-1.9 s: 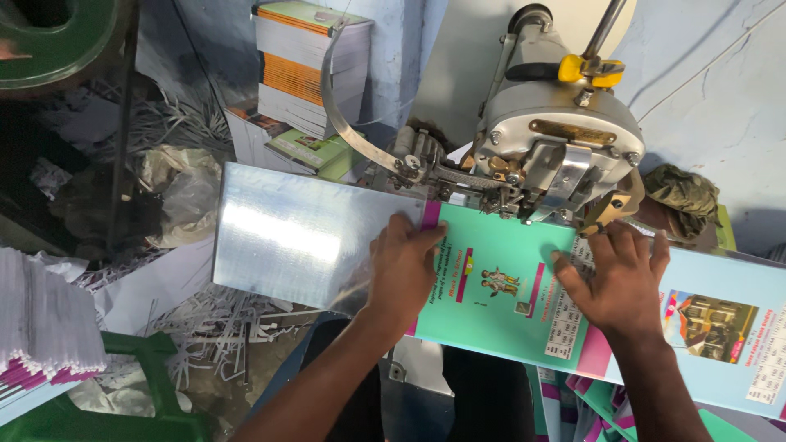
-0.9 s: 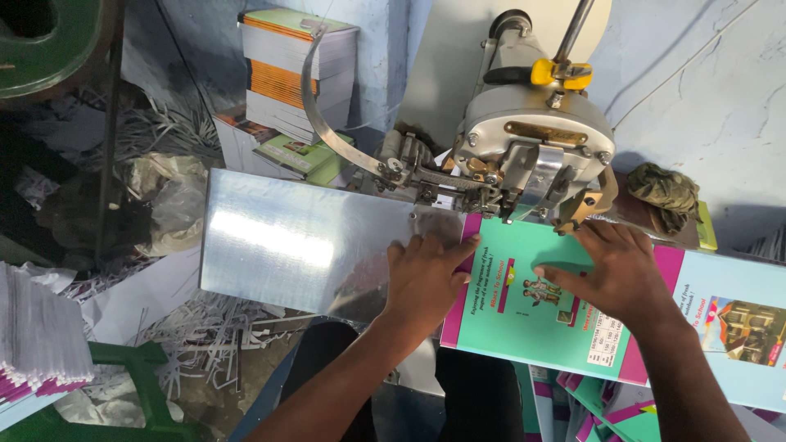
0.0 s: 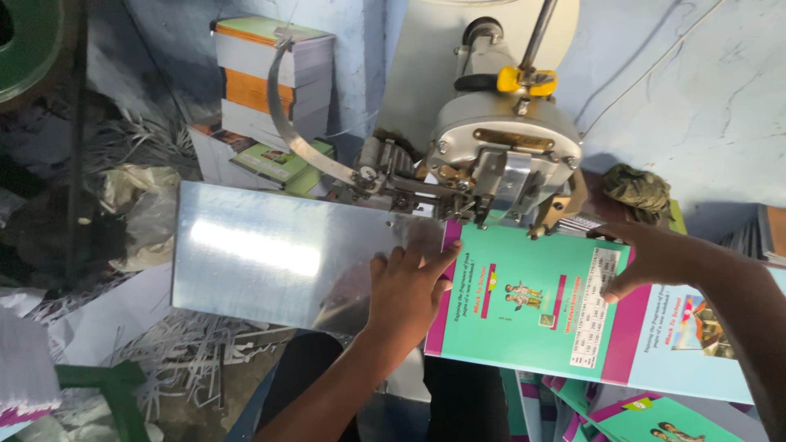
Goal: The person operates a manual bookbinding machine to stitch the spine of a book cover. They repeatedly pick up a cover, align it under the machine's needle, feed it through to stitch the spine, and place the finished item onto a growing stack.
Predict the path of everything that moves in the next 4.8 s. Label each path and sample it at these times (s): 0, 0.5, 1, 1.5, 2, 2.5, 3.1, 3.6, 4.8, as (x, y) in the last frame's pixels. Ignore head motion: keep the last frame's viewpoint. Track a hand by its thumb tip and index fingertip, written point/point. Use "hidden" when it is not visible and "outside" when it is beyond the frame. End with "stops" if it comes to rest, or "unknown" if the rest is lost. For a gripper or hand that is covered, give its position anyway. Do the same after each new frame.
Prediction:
green and blue book cover with magenta stripes: (626, 314) (648, 315) (667, 308) (763, 305) outside outside (705, 430) (696, 427) (739, 420)
left hand: (446, 283)/(457, 244) (460, 283)/(474, 249) (464, 283)/(474, 243) (497, 320)/(500, 270) (504, 316)/(510, 265) (503, 321)/(509, 269) (500, 337)/(507, 274) (500, 339)/(506, 274) (502, 331)/(508, 269)
right hand: (607, 301)/(591, 236) (638, 310)/(601, 242) (676, 295)/(661, 253) outside outside outside outside/(665, 425) outside/(658, 428) (725, 375)/(749, 345)

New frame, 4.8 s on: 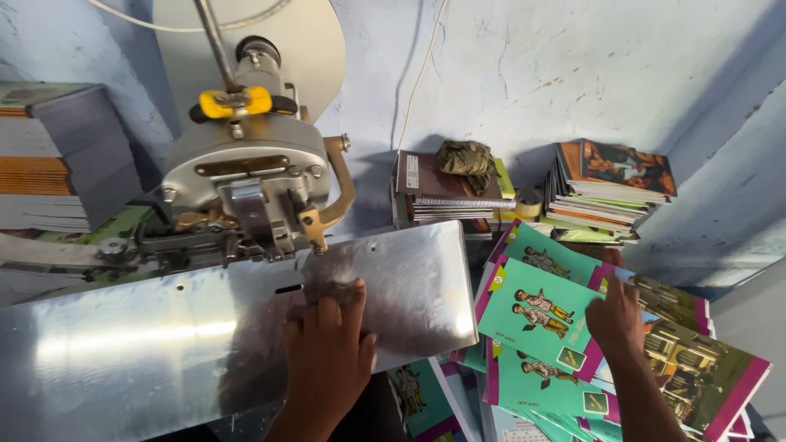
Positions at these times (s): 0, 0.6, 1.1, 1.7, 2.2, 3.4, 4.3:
green and blue book cover with magenta stripes: (608, 341) (556, 378) (556, 378) (556, 378) (556, 378) hidden hidden
left hand: (373, 341)/(360, 279) (292, 336)/(279, 302) (168, 326)/(136, 295) (155, 328)/(109, 291) (77, 353)/(77, 303) outside outside
right hand: (600, 300)/(612, 267) (452, 246)/(461, 216) (393, 264)/(417, 224) (267, 312)/(266, 277) (157, 320)/(129, 291) (73, 349)/(69, 286) (69, 355)/(62, 289)

